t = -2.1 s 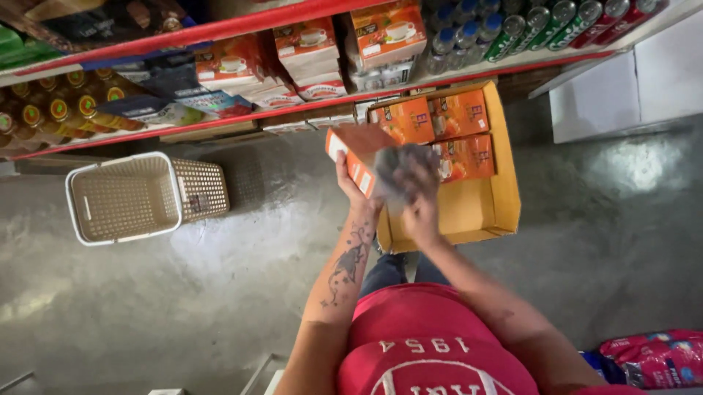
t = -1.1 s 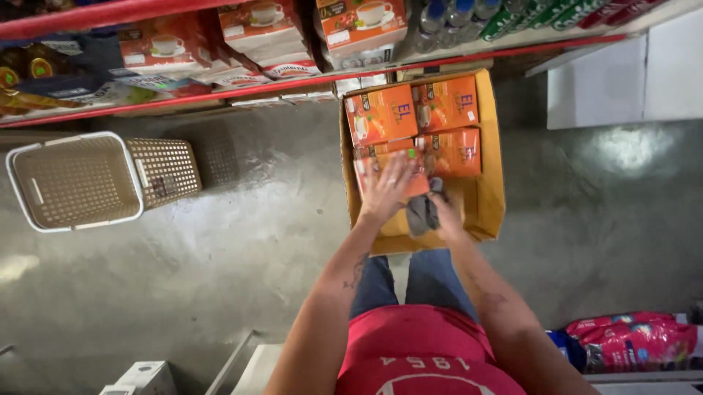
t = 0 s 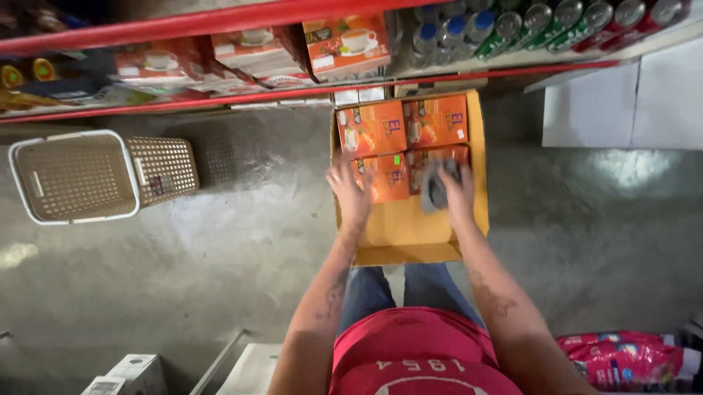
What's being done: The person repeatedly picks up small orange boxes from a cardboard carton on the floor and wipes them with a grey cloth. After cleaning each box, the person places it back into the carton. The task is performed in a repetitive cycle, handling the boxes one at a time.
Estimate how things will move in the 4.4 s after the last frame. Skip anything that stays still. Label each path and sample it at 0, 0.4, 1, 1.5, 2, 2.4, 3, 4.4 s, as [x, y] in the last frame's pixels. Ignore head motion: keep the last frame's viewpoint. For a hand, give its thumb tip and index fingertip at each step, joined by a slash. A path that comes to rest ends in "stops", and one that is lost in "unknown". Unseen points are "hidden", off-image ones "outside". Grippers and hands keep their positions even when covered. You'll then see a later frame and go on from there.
grey cloth: [437, 183] [388, 88] [378, 202] [362, 201] [428, 236] [410, 241] [392, 66] [410, 188]
orange tea box: [346, 44] [353, 48] [369, 182] [353, 227] [387, 234] [378, 234] stops
orange tea box: hidden hidden [341, 52] [341, 52] [342, 50] [343, 48] [345, 45] [362, 216]
left hand: [370, 169]/[351, 150] [339, 63]/[322, 51] [366, 218]/[338, 191] [335, 213]/[331, 206] [373, 231]/[364, 231] [374, 233]/[374, 232] [336, 64]/[309, 50] [338, 219]/[334, 201]
right hand: [436, 168]/[452, 162] [375, 63]/[397, 46] [378, 202]/[384, 197] [341, 215]/[344, 203] [424, 233]/[445, 225] [400, 245]/[412, 226] [385, 44]/[419, 42] [386, 193]/[410, 173]

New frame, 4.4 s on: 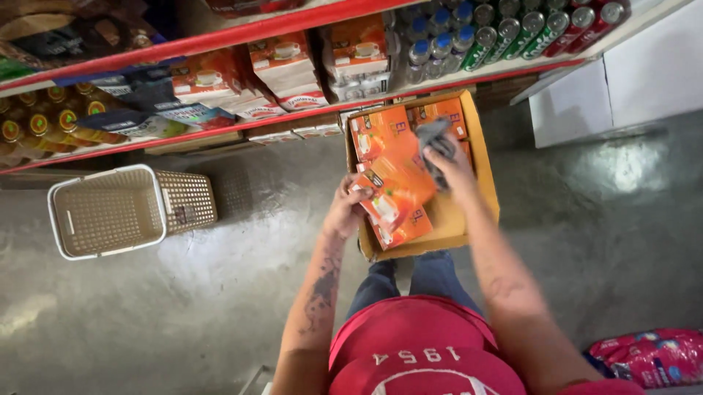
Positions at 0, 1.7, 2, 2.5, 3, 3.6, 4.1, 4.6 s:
grey cloth: [436, 149] [428, 129] [430, 72] [429, 49] [377, 144] [443, 232] [420, 222] [324, 65]
orange tea box: [393, 184] [444, 207] stops
orange tea box: [358, 46] [358, 46] [355, 49] [393, 132] [346, 162] [405, 227] [387, 224] [388, 223]
left hand: [372, 189]/[364, 178] [374, 117]/[371, 130] [351, 46]/[338, 69] [402, 157]/[375, 137] [340, 187]/[337, 183] [387, 235]/[378, 227] [362, 216]/[352, 209] [275, 68]/[234, 63]
right hand: [416, 154]/[433, 138] [429, 148]/[428, 138] [436, 56]/[435, 64] [396, 88]/[395, 87] [368, 160]/[381, 130] [425, 225]/[432, 219] [411, 224]/[415, 212] [310, 42]/[322, 44]

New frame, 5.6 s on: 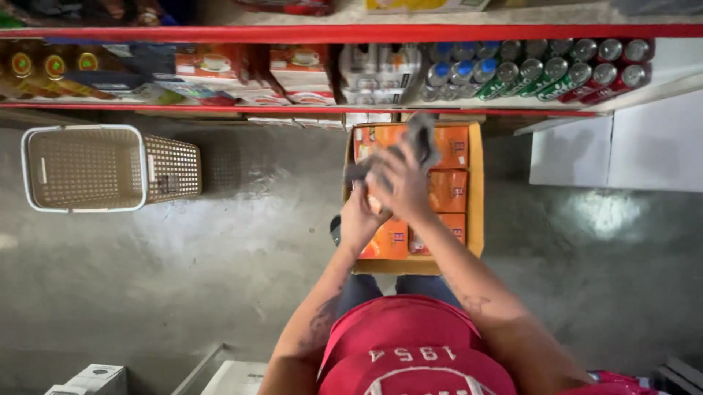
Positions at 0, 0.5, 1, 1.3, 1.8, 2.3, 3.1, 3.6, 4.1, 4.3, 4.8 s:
grey cloth: [404, 151] [418, 193] [473, 201] [479, 174] [452, 189] [402, 119] [374, 144] [387, 137] [397, 160] [391, 194] [414, 195]
orange tea box: [381, 187] [395, 161] [436, 193] [449, 169] [450, 159] [440, 146] stops
orange tea box: [299, 58] [299, 58] [299, 58] [299, 58] [299, 58] [299, 58] [327, 112] [370, 186] [359, 153] [363, 157] [407, 170]
left hand: [388, 206]/[372, 182] [386, 189]/[357, 166] [420, 198]/[401, 183] [445, 191]/[417, 172] [442, 206]/[438, 195] [330, 109]/[300, 105] [332, 132]/[320, 120] [376, 210]/[363, 168] [357, 171]/[340, 154] [355, 168]/[345, 155] [407, 169]/[379, 140]
right hand: [367, 175]/[371, 164] [402, 199]/[409, 173] [461, 203]/[464, 199] [471, 175]/[482, 167] [456, 191]/[470, 180] [398, 113]/[416, 108] [356, 139]/[380, 122] [371, 141]/[373, 142] [376, 167]/[377, 160] [361, 196]/[359, 174] [404, 186]/[420, 149]

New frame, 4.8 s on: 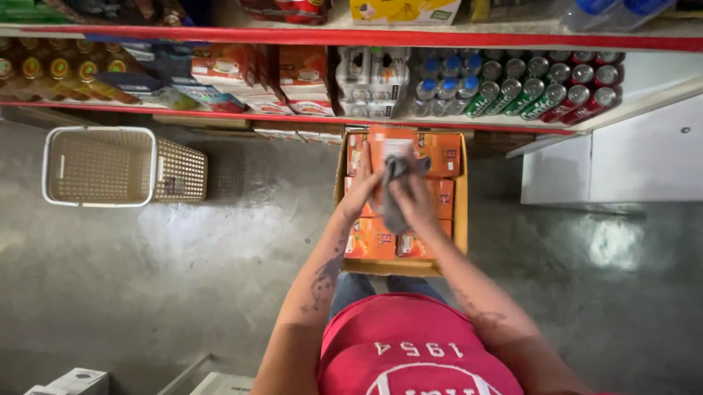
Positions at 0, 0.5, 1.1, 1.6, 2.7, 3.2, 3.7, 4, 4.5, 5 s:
grey cloth: [398, 187] [458, 178] [372, 142] [448, 252] [397, 213] [230, 67] [313, 150] [330, 174] [372, 174] [371, 180]
orange tea box: [391, 162] [364, 171] [370, 180] [418, 206] [427, 191] stops
orange tea box: [223, 63] [223, 63] [223, 63] [223, 63] [223, 63] [182, 51] [238, 113] [312, 154] [363, 196] [364, 153]
left hand: [391, 161]/[368, 138] [338, 159]/[368, 156] [338, 159]/[377, 166] [434, 232]/[414, 177] [313, 139]/[308, 143] [211, 54]/[179, 63] [264, 133]/[258, 123] [318, 181]/[313, 161] [381, 220]/[368, 185] [349, 168]/[349, 163]
right hand: [388, 177]/[404, 143] [425, 151]/[439, 143] [369, 143]/[364, 122] [448, 204]/[462, 198] [388, 178]/[401, 180] [227, 38]/[255, 48] [304, 140]/[320, 126] [323, 179]/[313, 159] [359, 173]/[366, 159] [360, 193]/[364, 168]

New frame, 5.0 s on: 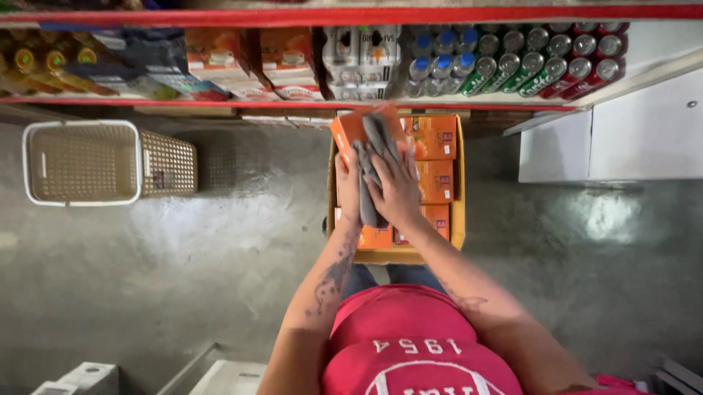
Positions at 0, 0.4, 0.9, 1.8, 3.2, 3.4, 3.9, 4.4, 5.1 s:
grey cloth: [375, 165] [377, 166] [447, 141] [454, 255] [252, 70] [267, 86] [296, 122] [379, 135] [358, 162]
orange tea box: [368, 137] [363, 126] [398, 172] [423, 237] [402, 227] stops
orange tea box: [215, 53] [215, 53] [215, 53] hidden [205, 44] [183, 43] [259, 146] [320, 166] [330, 136]
left hand: [351, 152]/[351, 147] [348, 134]/[351, 138] [382, 165]/[374, 152] [411, 242]/[393, 220] [210, 43]/[193, 69] [220, 54]/[196, 61] [298, 161]/[270, 140] [318, 182]/[306, 167] [304, 136]/[336, 133]
right hand: [364, 178]/[368, 152] [368, 168]/[386, 144] [418, 150]/[436, 125] [447, 247]/[463, 239] [237, 52]/[249, 41] [253, 71]/[273, 66] [277, 104]/[282, 92] [359, 139]/[370, 129] [339, 183]/[344, 159]

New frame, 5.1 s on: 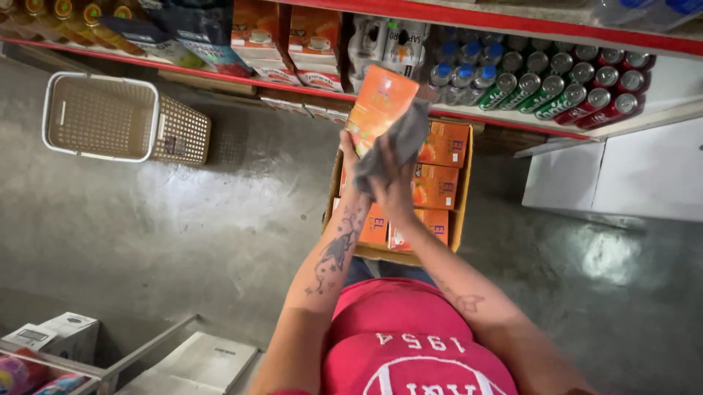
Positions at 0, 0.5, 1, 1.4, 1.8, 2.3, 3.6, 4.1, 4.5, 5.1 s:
grey cloth: [395, 148] [425, 158] [413, 180] [421, 161] [374, 76] [386, 73] [447, 84] [391, 129] [452, 88] [438, 169]
orange tea box: [380, 113] [382, 159] [381, 144] [392, 129] [380, 125] [380, 125] hidden hidden hidden hidden
orange tea box: [315, 33] [315, 33] [315, 33] [315, 33] [330, 35] [315, 25] [406, 162] [402, 97] [403, 154] [381, 147]
left hand: [346, 113]/[375, 118] [361, 137]/[367, 144] [383, 173]/[364, 153] [375, 160]/[366, 143] [345, 55]/[323, 76] [339, 56]/[312, 56] [365, 134]/[363, 126] [366, 120]/[393, 125] [366, 130]/[388, 139] [366, 125]/[366, 134]
right hand: [373, 166]/[382, 143] [409, 132]/[423, 131] [415, 159]/[421, 163] [423, 152]/[437, 149] [371, 71]/[386, 59] [395, 53]/[410, 54] [460, 73]/[458, 70] [397, 147]/[411, 118] [446, 103]/[441, 85] [414, 148]/[429, 139]

